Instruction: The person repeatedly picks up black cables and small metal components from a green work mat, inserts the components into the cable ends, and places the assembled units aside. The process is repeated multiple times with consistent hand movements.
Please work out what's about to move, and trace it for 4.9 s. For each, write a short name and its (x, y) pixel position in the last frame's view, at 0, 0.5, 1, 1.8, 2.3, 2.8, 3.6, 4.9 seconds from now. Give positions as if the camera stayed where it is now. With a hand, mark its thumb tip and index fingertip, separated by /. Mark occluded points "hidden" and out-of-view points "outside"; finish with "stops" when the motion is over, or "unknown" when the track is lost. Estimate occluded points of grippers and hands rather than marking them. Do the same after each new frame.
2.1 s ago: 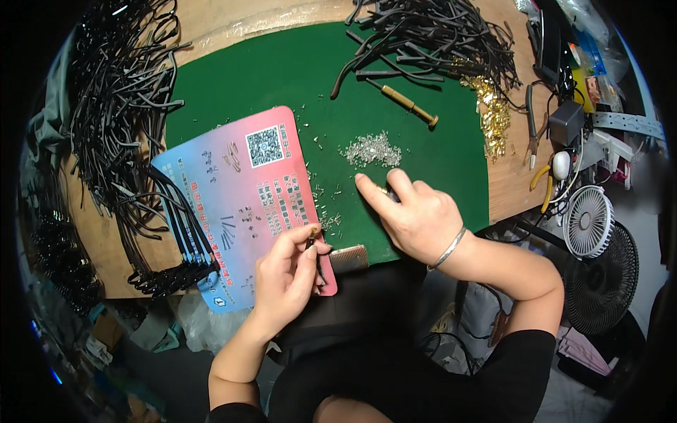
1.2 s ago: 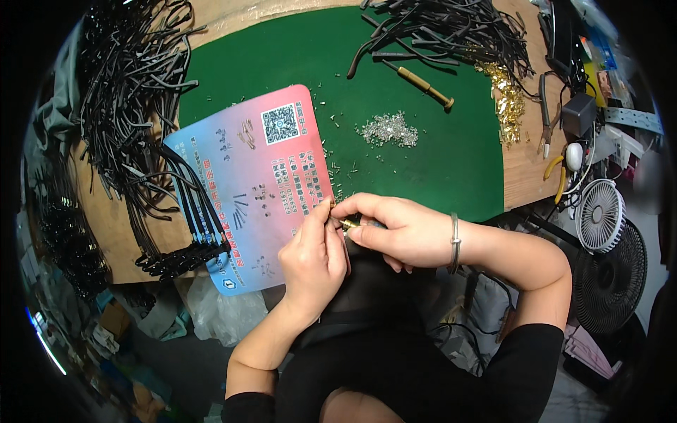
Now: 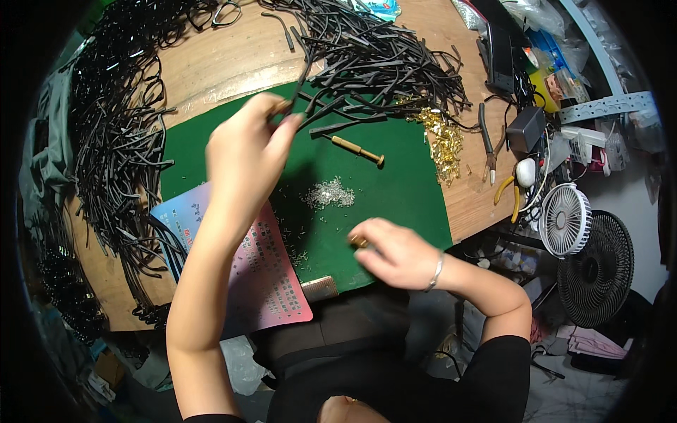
small electric screwdriver with brass tip: (362, 242) (442, 127) (410, 215) (345, 261) (335, 262) (355, 243) (369, 235) (308, 278)
black eyeglass temple arm: (274, 208) (226, 313) (290, 309) (294, 299) (292, 308) (271, 288) (266, 296) (286, 285)
black eyeglass temple arm: (299, 87) (265, 278) (304, 314) (316, 296) (324, 290) (283, 283) (280, 287) (293, 282)
small gold hinge piece: hidden hidden (372, 224) (313, 276) (315, 288) (282, 262) (276, 272) (289, 271)
left hand: (295, 122)/(281, 110) (268, 303)/(255, 287) (309, 297)/(312, 277) (312, 292)/(323, 274) (313, 298)/(322, 277) (278, 279)/(278, 256) (277, 282)/(279, 264) (289, 280)/(281, 255)
right hand: (364, 251)/(360, 235) (432, 127)/(440, 125) (383, 221)/(381, 213) (313, 269)/(316, 263) (311, 277)/(315, 276) (343, 268)/(343, 223) (363, 249)/(342, 224) (306, 283)/(295, 270)

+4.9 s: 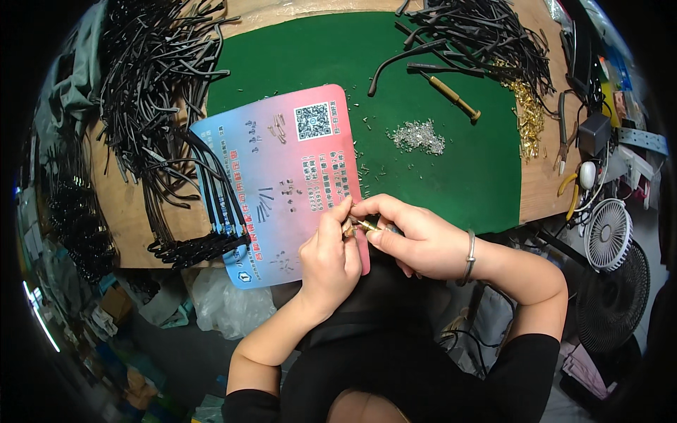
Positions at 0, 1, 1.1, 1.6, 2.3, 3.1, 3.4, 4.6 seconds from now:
small electric screwdriver with brass tip: (376, 228) (273, 33) (283, 38) (390, 300) (384, 298) (427, 203) (429, 192) (384, 209)
black eyeglass temple arm: (345, 233) (325, 216) (325, 215) (249, 157) (240, 221) (282, 242) (290, 252) (285, 235)
black eyeglass temple arm: (350, 231) (302, 261) (300, 261) (303, 250) (299, 283) (322, 279) stops
black eyeglass front frame: hidden (243, 15) (255, 22) (349, 246) (348, 252) (344, 257) (342, 260) (337, 264)
left hand: (347, 228)/(346, 196) (298, 249)/(311, 178) (301, 258)/(312, 181) (283, 191)/(283, 188) (304, 205)/(308, 191) (317, 205)/(324, 197) (318, 207)/(326, 197) (328, 210)/(333, 199)
right hand: (375, 234)/(359, 217) (269, 41)/(275, 31) (281, 49)/(288, 39) (389, 293)/(399, 292) (388, 297)/(397, 294) (414, 224)/(419, 177) (417, 207)/(401, 176) (376, 229)/(348, 209)

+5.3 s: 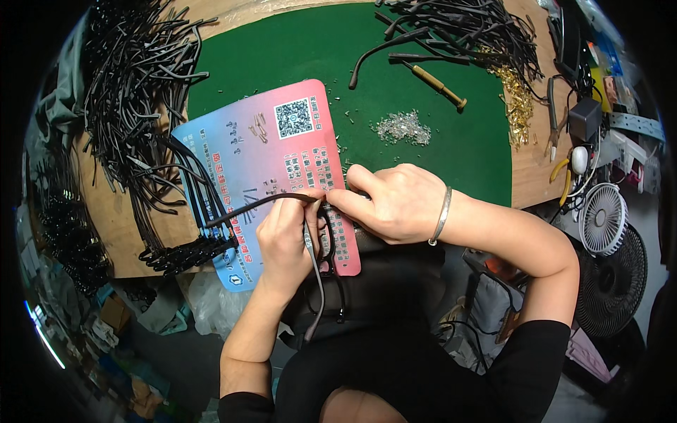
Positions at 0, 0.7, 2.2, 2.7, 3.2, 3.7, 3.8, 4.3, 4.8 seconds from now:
small electric screwdriver with brass tip: (362, 197) (430, 192) (389, 240) (382, 238) (372, 238) (508, 85) (508, 85) (492, 167) (431, 172)
black eyeglass temple arm: (262, 201) (243, 154) (230, 143) (243, 134) (247, 136) (268, 169) (203, 252) (205, 189) hidden
black eyeglass temple arm: (317, 277) (264, 237) (325, 317) (328, 312) (315, 300) (310, 204) (225, 265) (203, 200) hidden
black eyeglass front frame: (331, 262) (320, 204) (313, 195) (317, 193) (314, 195) (335, 285) (300, 328) (215, 248) hidden
left hand: (309, 197)/(314, 192) (267, 194)/(263, 157) (338, 259)/(339, 255) (342, 257)/(336, 256) (337, 255)/(332, 259) (389, 315)/(387, 290) (346, 327)/(317, 300) (248, 250)/(226, 229) (208, 272)/(190, 255)
right hand: (360, 212)/(339, 191) (413, 210)/(396, 183) (391, 258)/(358, 250) (384, 252)/(356, 240) (375, 256)/(353, 239) (499, 94)/(507, 90) (501, 95)/(506, 89) (467, 173)/(473, 174) (412, 182)/(418, 177)

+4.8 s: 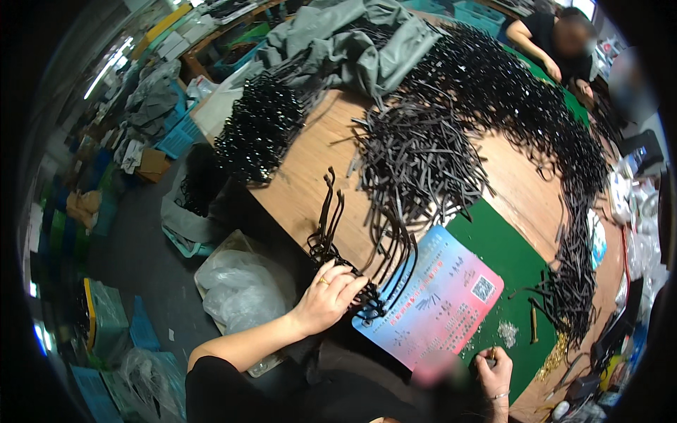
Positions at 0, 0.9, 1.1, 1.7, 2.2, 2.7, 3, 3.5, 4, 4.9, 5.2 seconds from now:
small electric screwdriver with brass tip: (491, 361) hidden hidden hidden (491, 365) (488, 366) (493, 385) (487, 377) (475, 376) (493, 364) (493, 364)
small stack of assembled black eyeglasses: (354, 264) (304, 80) (294, 82) (280, 90) (280, 90) hidden hidden hidden hidden hidden hidden
black eyeglass temple arm: hidden hidden hidden hidden (380, 204) (430, 312) (455, 376) (454, 380) (444, 383) (441, 361) (442, 354)
small gold hinge piece: hidden hidden hidden hidden hidden hidden (477, 370) (470, 370) (453, 380) (452, 349) (451, 345)
left hand: (346, 292)/(362, 276) (320, 93)/(318, 94) (306, 93)/(304, 93) (264, 151)/(240, 129) (362, 214)/(370, 200) (370, 218)/(393, 207) (447, 382)/(464, 369) (454, 379)/(465, 370) (439, 384)/(455, 378) (439, 354)/(456, 345) (442, 352)/(454, 342)
right hand: (478, 359)/(482, 359) (478, 357)/(479, 359) (472, 361)/(475, 362) (479, 354)/(483, 355) (481, 359)/(484, 360) (476, 363)/(478, 361) (480, 375)/(483, 372) (474, 370)/(476, 366) (465, 377)/(460, 367) (481, 366)/(490, 348) (480, 367)/(493, 346)

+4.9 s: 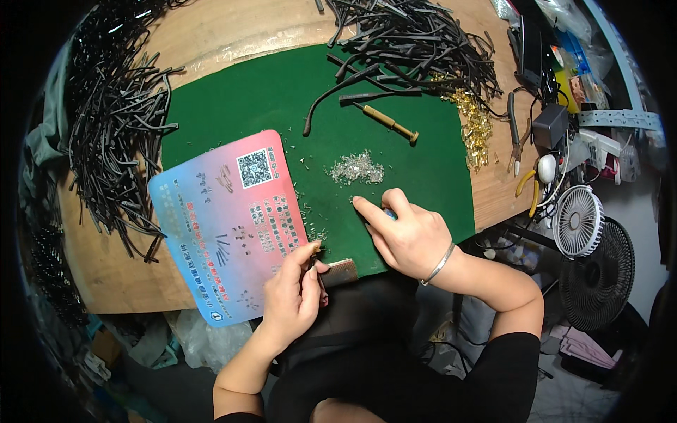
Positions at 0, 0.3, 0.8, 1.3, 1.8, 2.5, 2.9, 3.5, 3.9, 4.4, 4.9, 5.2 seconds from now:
small electric screwdriver with brass tip: (388, 214) (390, 213) (338, 267) (340, 262) (327, 266) (327, 269) (374, 242) (478, 150) (473, 140) (374, 255) (365, 259) (372, 247)
black eyeglass temple arm: (318, 275) (305, 275) (302, 260) (310, 256) (309, 257) (308, 258) (359, 94) (302, 206) (283, 274) (319, 290) (317, 294) (313, 280)
black eyeglass temple arm: (332, 89) (332, 89) (332, 89) (332, 89) (332, 89) (332, 89) (365, 72) (327, 192) (293, 286) (337, 286) (344, 283) (329, 270)
small gold hinge piece: (316, 251) (303, 255) (310, 242) (310, 242) (308, 239) hidden hidden hidden hidden hidden hidden hidden
small gold hinge piece: hidden hidden hidden hidden hidden hidden hidden hidden (456, 144) (339, 271) (345, 278) (332, 262)
left hand: (309, 270)/(315, 244) (301, 273)/(303, 247) (305, 262)/(307, 241) (305, 261)/(306, 238) (307, 260)/(303, 233) (305, 260)/(302, 234) (359, 106)/(358, 87) (324, 200)/(330, 174) (303, 270)/(304, 251) (337, 284)/(343, 267) (339, 287)/(349, 270) (322, 278)/(328, 255)
right hand: (377, 227)/(362, 203) (380, 228)/(361, 199) (348, 277)/(323, 256) (331, 267)/(315, 255) (334, 277)/(322, 251) (330, 279)/(322, 256) (365, 253)/(363, 229) (471, 152)/(477, 140) (462, 153)/(460, 144) (343, 266)/(353, 259) (343, 281)/(330, 267) (356, 267)/(359, 218)

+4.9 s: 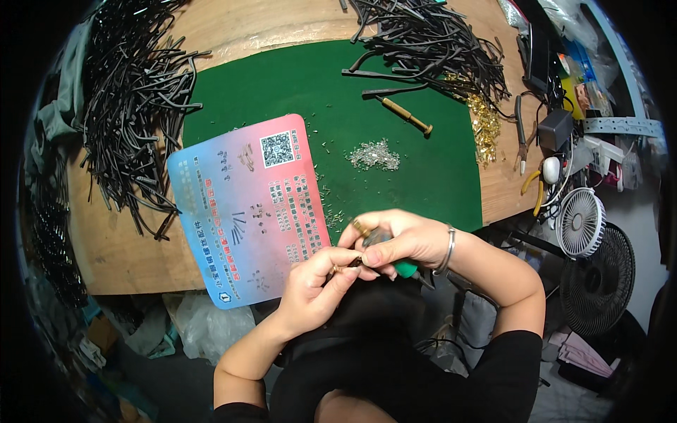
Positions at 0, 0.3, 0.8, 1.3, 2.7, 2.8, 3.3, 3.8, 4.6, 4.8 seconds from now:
small electric screwdriver with brass tip: (379, 241) (384, 232) (401, 205) (374, 239) (337, 197) (328, 155) (316, 91) (307, 45) (318, 51) (349, 42)
black eyeglass temple arm: (330, 275) (325, 263) (309, 249) (306, 244) (279, 232) (283, 234) (282, 230) (285, 238) (257, 207) (260, 251)
black eyeglass temple arm: (357, 265) (341, 256) (322, 250) (316, 241) (286, 237) (291, 235) (287, 226) (286, 234) (297, 268) (308, 285)
bunch of black eyeglass front frames: hidden hidden hidden hidden hidden hidden outside (290, 15) (304, 25) (308, 46)
black eyeglass front frame: hidden hidden hidden hidden hidden hidden hidden (290, 22) (319, 27) (335, 31)
small gold hinge piece: (359, 260) (345, 247) (327, 228) (318, 224) hidden hidden hidden hidden hidden hidden
left hand: (352, 269)/(362, 253) (334, 262)/(341, 240) (317, 244)/(322, 223) (313, 244)/(315, 220) (276, 204)/(267, 172) (277, 205)/(281, 182) (287, 212)/(287, 190) (284, 207)/(282, 179) (284, 223)/(282, 220) (295, 242)/(290, 237)
right hand: (359, 260)/(344, 250) (368, 251)/(373, 205) (389, 220)/(374, 190) (370, 240)/(355, 220) (331, 209)/(323, 183) (309, 162)/(311, 152) outside (314, 54)/(308, 46) (318, 56)/(324, 52) (348, 57)/(349, 54)

